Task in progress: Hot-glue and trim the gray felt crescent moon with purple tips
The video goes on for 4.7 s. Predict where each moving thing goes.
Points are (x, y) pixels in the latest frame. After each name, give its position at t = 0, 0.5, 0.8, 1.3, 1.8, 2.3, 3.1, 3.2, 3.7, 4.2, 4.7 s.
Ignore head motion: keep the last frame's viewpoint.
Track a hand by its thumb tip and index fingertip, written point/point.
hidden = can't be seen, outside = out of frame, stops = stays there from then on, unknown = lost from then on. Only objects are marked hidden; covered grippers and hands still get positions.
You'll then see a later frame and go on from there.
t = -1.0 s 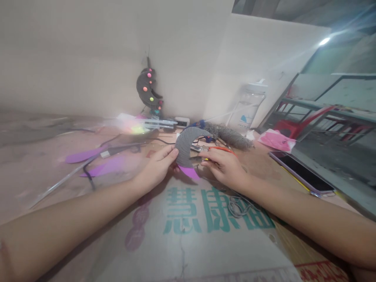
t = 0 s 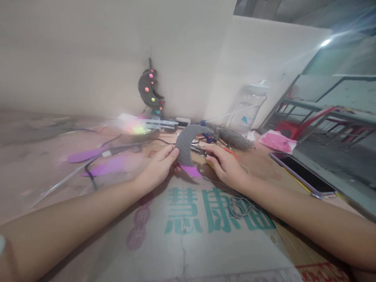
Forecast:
right hand: (207, 157)/(201, 150) (206, 158)/(198, 148) (205, 161)/(197, 152) (204, 162)/(196, 156) stops

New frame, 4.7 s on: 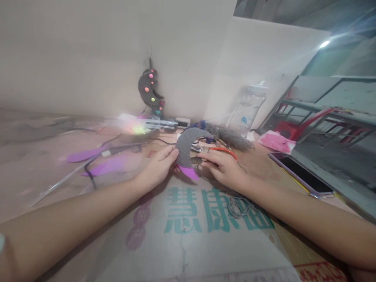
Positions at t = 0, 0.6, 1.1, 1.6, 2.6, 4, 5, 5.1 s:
left hand: (182, 150)/(186, 156) (182, 151)/(183, 158) (182, 151)/(185, 157) (184, 151)/(186, 158) (186, 153)/(186, 160) (192, 165)/(187, 165) stops
right hand: (203, 163)/(196, 157) (204, 163)/(196, 157) (203, 164)/(195, 157) (203, 163)/(195, 157) (208, 156)/(200, 148) (201, 164)/(199, 157) stops

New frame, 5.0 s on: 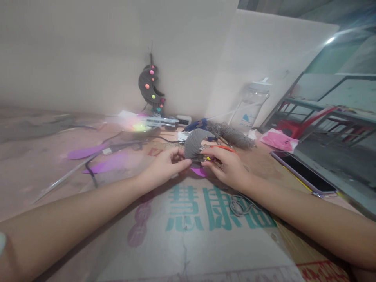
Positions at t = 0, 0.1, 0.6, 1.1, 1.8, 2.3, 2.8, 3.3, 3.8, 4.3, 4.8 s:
gray crescent moon with purple tip: (193, 144) (193, 144) (193, 145) (193, 145) (194, 145) (190, 140) (189, 138) (185, 136) (182, 141) (177, 139) (177, 140)
left hand: (193, 162)/(188, 162) (193, 162)/(188, 162) (194, 164)/(188, 164) (195, 165)/(189, 164) (193, 165)/(190, 163) (190, 158)/(187, 157) (188, 152)/(187, 154) (189, 153)/(185, 156) (193, 155)/(190, 160) (185, 147)/(178, 157) (183, 148)/(176, 156)
right hand: (203, 162)/(201, 155) (203, 162)/(201, 155) (202, 163)/(200, 157) (203, 163)/(202, 159) (203, 163)/(202, 157) (209, 155)/(208, 147) (213, 146)/(208, 146) (199, 168)/(200, 164) (198, 171)/(204, 176) (207, 157)/(207, 160) (220, 140)/(219, 141)

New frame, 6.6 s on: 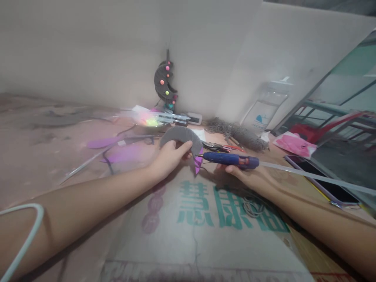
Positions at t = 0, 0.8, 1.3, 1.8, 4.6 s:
blue hot glue gun: (230, 160) (229, 163) (228, 163) (228, 164) (249, 132)
right hand: (223, 165)/(224, 167) (219, 168)/(226, 169) (219, 168)/(219, 165) (219, 169)/(219, 165) (240, 131)/(233, 153)

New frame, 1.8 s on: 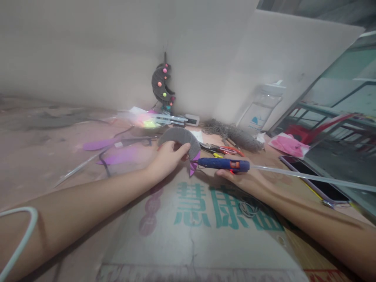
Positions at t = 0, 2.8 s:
blue hot glue gun: (224, 164) (243, 134)
right hand: (216, 170)/(215, 166) (236, 133)/(229, 154)

